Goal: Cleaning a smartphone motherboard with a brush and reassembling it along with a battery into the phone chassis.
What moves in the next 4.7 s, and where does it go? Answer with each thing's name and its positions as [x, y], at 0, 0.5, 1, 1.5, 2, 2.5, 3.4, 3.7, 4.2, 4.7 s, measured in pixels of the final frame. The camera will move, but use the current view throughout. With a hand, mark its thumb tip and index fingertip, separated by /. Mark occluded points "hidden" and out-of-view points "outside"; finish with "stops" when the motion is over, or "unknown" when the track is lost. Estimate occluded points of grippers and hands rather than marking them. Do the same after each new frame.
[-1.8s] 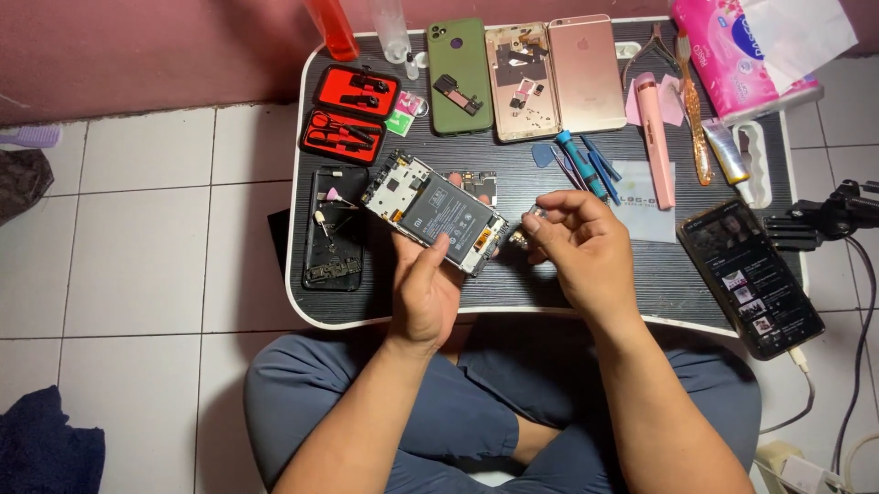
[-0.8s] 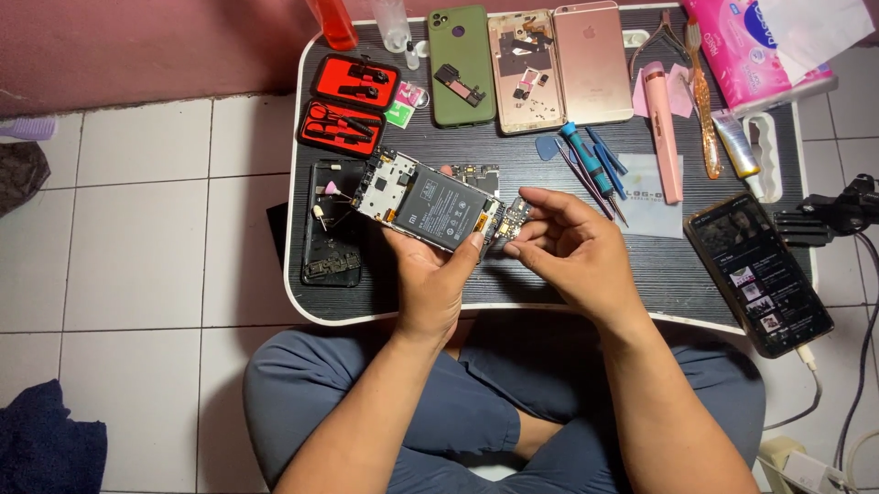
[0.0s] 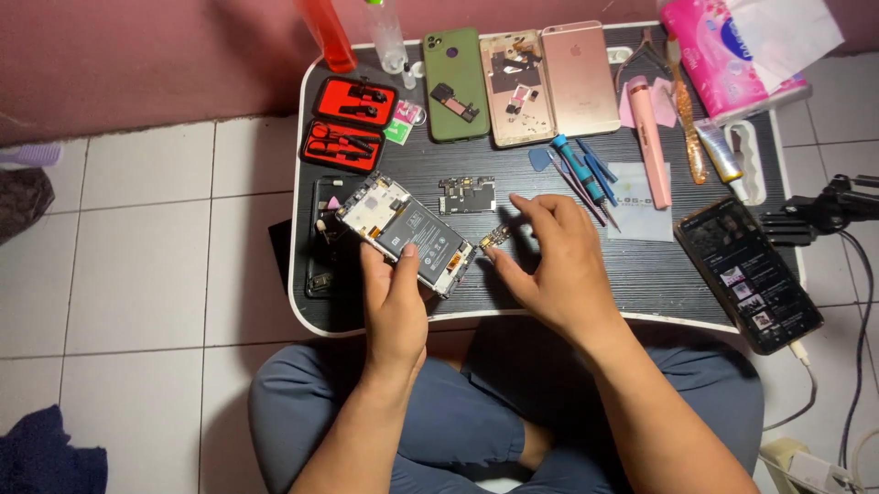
open phone chassis with battery: [407, 235] [516, 127] [595, 56] [589, 67] [583, 75] stops
clear spray bottle with green top: [387, 33] [387, 33] [387, 33] [387, 33] [387, 33] [389, 175] [474, 278] [489, 264] [479, 243] [474, 254]
orange toothbrush: [689, 110] [689, 110] [689, 110] [689, 110] [689, 110] [689, 110] [629, 144] [607, 156] [521, 242] [520, 258]
left hand: [417, 244]/[397, 215] [455, 234]/[450, 189] [475, 215]/[455, 194] [472, 207]/[458, 162] [466, 205]/[447, 160] [465, 211]/[361, 173] [489, 271]/[477, 225] [500, 257]/[491, 212] [483, 247]/[477, 207] [472, 263]/[470, 225]
right hand: [493, 252]/[512, 199] [516, 193]/[557, 114] [577, 79]/[636, 48] [566, 85]/[629, 58] [411, 12]/outside [389, 155]/[391, 95] [704, 106]/[724, 122] [617, 182]/[580, 233] [536, 268]/[495, 242] [528, 277]/[487, 252]

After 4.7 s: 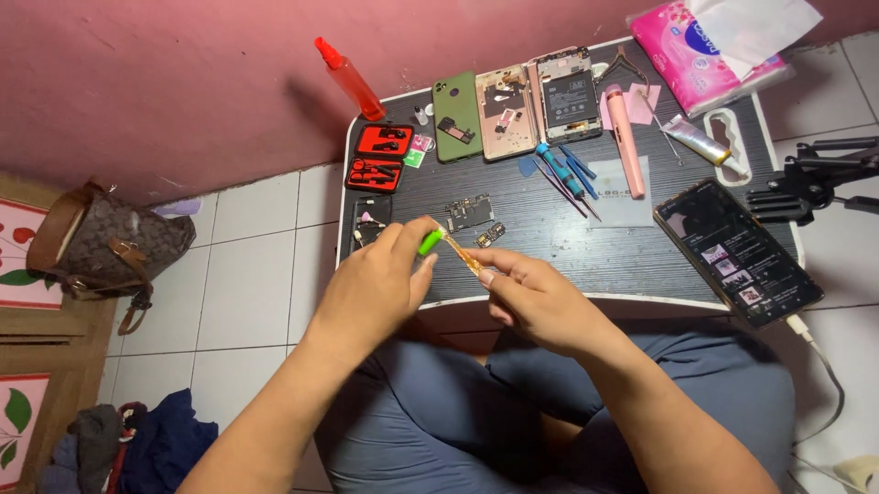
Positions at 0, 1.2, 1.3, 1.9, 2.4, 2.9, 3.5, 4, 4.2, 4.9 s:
phone motherboard: [470, 213] [470, 213] [470, 213] [470, 213] [463, 216] [449, 208] [456, 217] [448, 216] [443, 216] [447, 225]
clear spray bottle with green top: [423, 251] [389, 91] stops
orange toothbrush: [463, 254] [533, 198] [531, 196] [531, 196] [529, 196] [477, 223] [461, 254] [459, 256] [455, 259] [486, 227]
left hand: [429, 261]/[429, 230] [386, 72]/[369, 47] [387, 75]/[371, 47] [387, 121]/[357, 109] [478, 221]/[443, 215] [418, 179]/[439, 161] [372, 189]/[444, 169] [362, 190]/[435, 169] [359, 193]/[428, 170] [365, 188]/[442, 169]
right hand: [484, 274]/[457, 255] [549, 219]/[527, 200] [547, 219]/[525, 201] [548, 214]/[527, 198] [548, 218]/[531, 195] [507, 259]/[485, 220] [487, 275]/[465, 254] [489, 275]/[467, 254] [487, 282]/[464, 259] [507, 252]/[488, 225]

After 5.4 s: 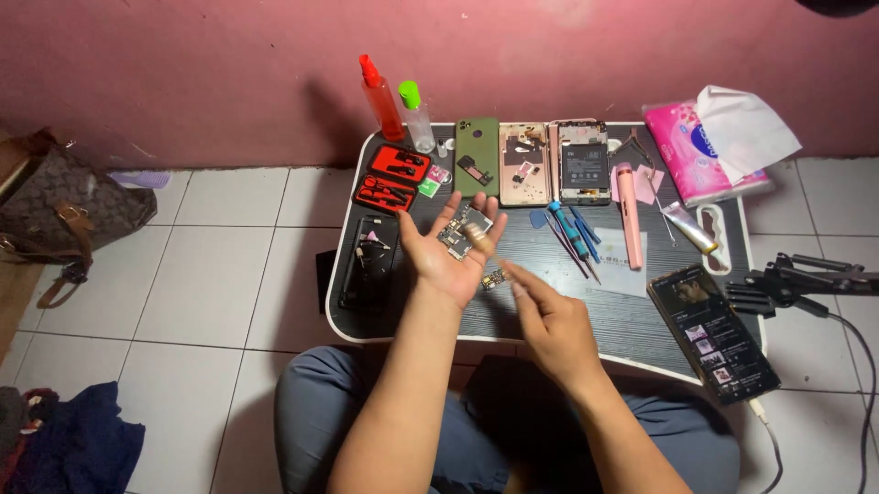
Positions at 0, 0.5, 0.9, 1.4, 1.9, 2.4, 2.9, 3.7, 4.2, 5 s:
small narrow circuit board: [494, 277] [494, 277] [483, 264] [508, 246] [498, 266] [495, 260] [491, 264] [487, 260] [495, 270] [486, 243]
phone motherboard: [464, 229] [455, 226] [424, 197] [410, 178] stops
orange toothbrush: [500, 263] [546, 233] [491, 232] [580, 198] [529, 289] [514, 281] [508, 272] [500, 287] [508, 262] [507, 269]
left hand: [393, 207]/[455, 195] [436, 185]/[482, 208] [460, 208]/[454, 198] [451, 201]/[495, 201] [451, 209]/[510, 207] [435, 206]/[508, 190] [431, 216]/[504, 202] [423, 216]/[496, 199] [431, 218]/[505, 206] [421, 210]/[497, 194]
right hand: [520, 294]/[505, 269] [558, 261]/[547, 256] [473, 280]/[505, 256] [522, 240]/[562, 239] [544, 328]/[534, 287] [518, 320]/[512, 278] [516, 311]/[508, 271] [509, 322]/[499, 287] [490, 292]/[510, 271] [519, 307]/[510, 274]

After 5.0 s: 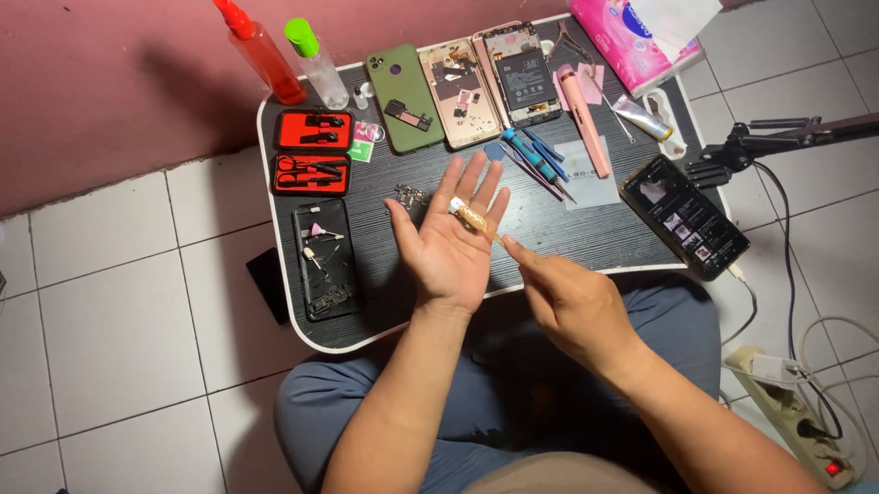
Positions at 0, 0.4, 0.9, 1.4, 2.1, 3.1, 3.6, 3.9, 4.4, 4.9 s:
small narrow circuit board: [466, 215] [464, 217] [457, 217] [506, 210] [507, 207] [501, 197] [502, 196] [501, 199] [486, 193] [460, 185]
orange toothbrush: [500, 239] [499, 247] [501, 250] [519, 194] [550, 223] [535, 223] [559, 222] [540, 223] [532, 214] [548, 204]
left hand: [381, 201]/[457, 155] [381, 205]/[455, 164] [375, 199]/[447, 164] [489, 224]/[499, 172] [511, 209]/[507, 206] [503, 204]/[501, 201] [499, 203]/[497, 201] [503, 203]/[501, 200] [469, 194]/[471, 197] [445, 184]/[444, 181]
right hand: [525, 274]/[506, 243] [525, 277]/[507, 250] [530, 282]/[511, 255] [532, 226]/[525, 221] [576, 261]/[557, 226] [558, 258]/[542, 225] [566, 259]/[558, 224] [556, 258]/[544, 225] [553, 247]/[540, 216] [561, 237]/[552, 204]

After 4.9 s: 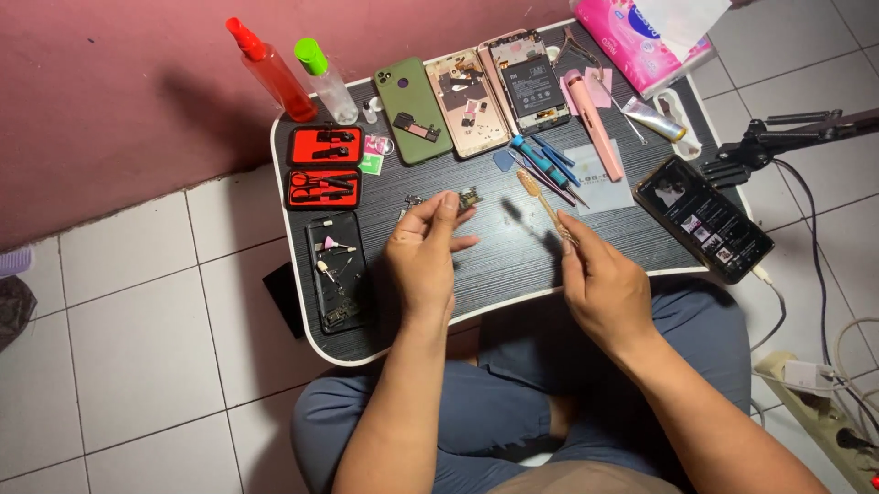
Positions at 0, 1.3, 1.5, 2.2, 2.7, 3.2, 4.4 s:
open phone chassis with battery: [527, 81] [527, 81] [527, 81] [528, 42] [524, 42] [525, 48] [472, 242]
small narrow circuit board: [466, 199] [423, 178] stops
orange toothbrush: [554, 215] [535, 221] [571, 184] outside outside [540, 1] [576, 215]
left hand: [451, 198]/[450, 196] [355, 186]/[384, 175] [367, 182]/[392, 175] [286, 194]/[371, 184] [285, 195]/[367, 180] [282, 197]/[366, 180] [473, 208]/[502, 212]
right hand: [568, 248]/[558, 215] [549, 246]/[557, 231] [587, 220]/[587, 239] [535, 33]/[580, 12] [514, 56]/[574, 16] [508, 75]/[553, 46] [605, 243]/[590, 245]

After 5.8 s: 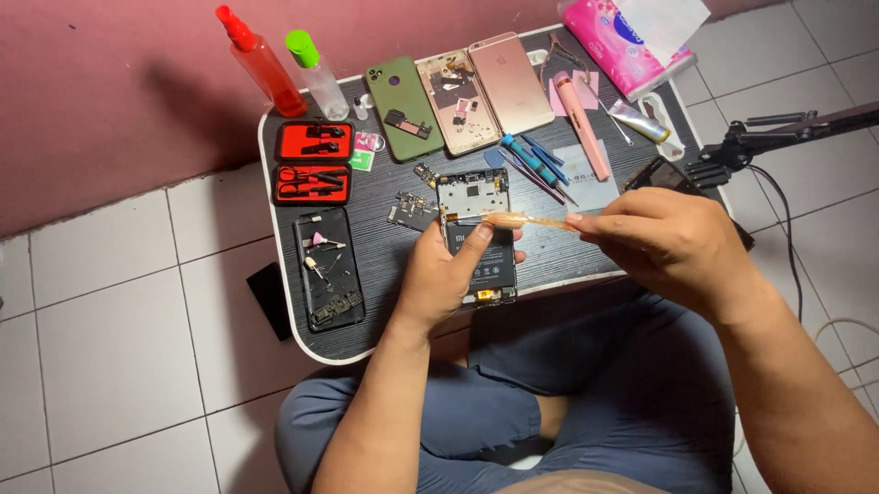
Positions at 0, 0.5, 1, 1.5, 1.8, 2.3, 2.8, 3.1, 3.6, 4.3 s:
orange toothbrush: [544, 222] [542, 224] [543, 224] [548, 209] [545, 220] [506, 214] [511, 218] [513, 218] [504, 220] [529, 211]
left hand: [489, 233]/[495, 213] [484, 234]/[489, 215] [483, 236]/[488, 216] [482, 234]/[487, 211] [481, 236]/[487, 212] [472, 218]/[504, 235] [457, 232]/[488, 226] [454, 231]/[485, 226] [447, 210]/[500, 234] [431, 204]/[488, 225]
right hand: [598, 233]/[576, 221] [589, 245]/[566, 221] [584, 242]/[570, 222] [591, 233]/[576, 210] [594, 244]/[575, 221] [549, 225]/[535, 224] [563, 246]/[537, 217] [562, 245]/[540, 217] [547, 233]/[533, 233] [575, 230]/[558, 228]

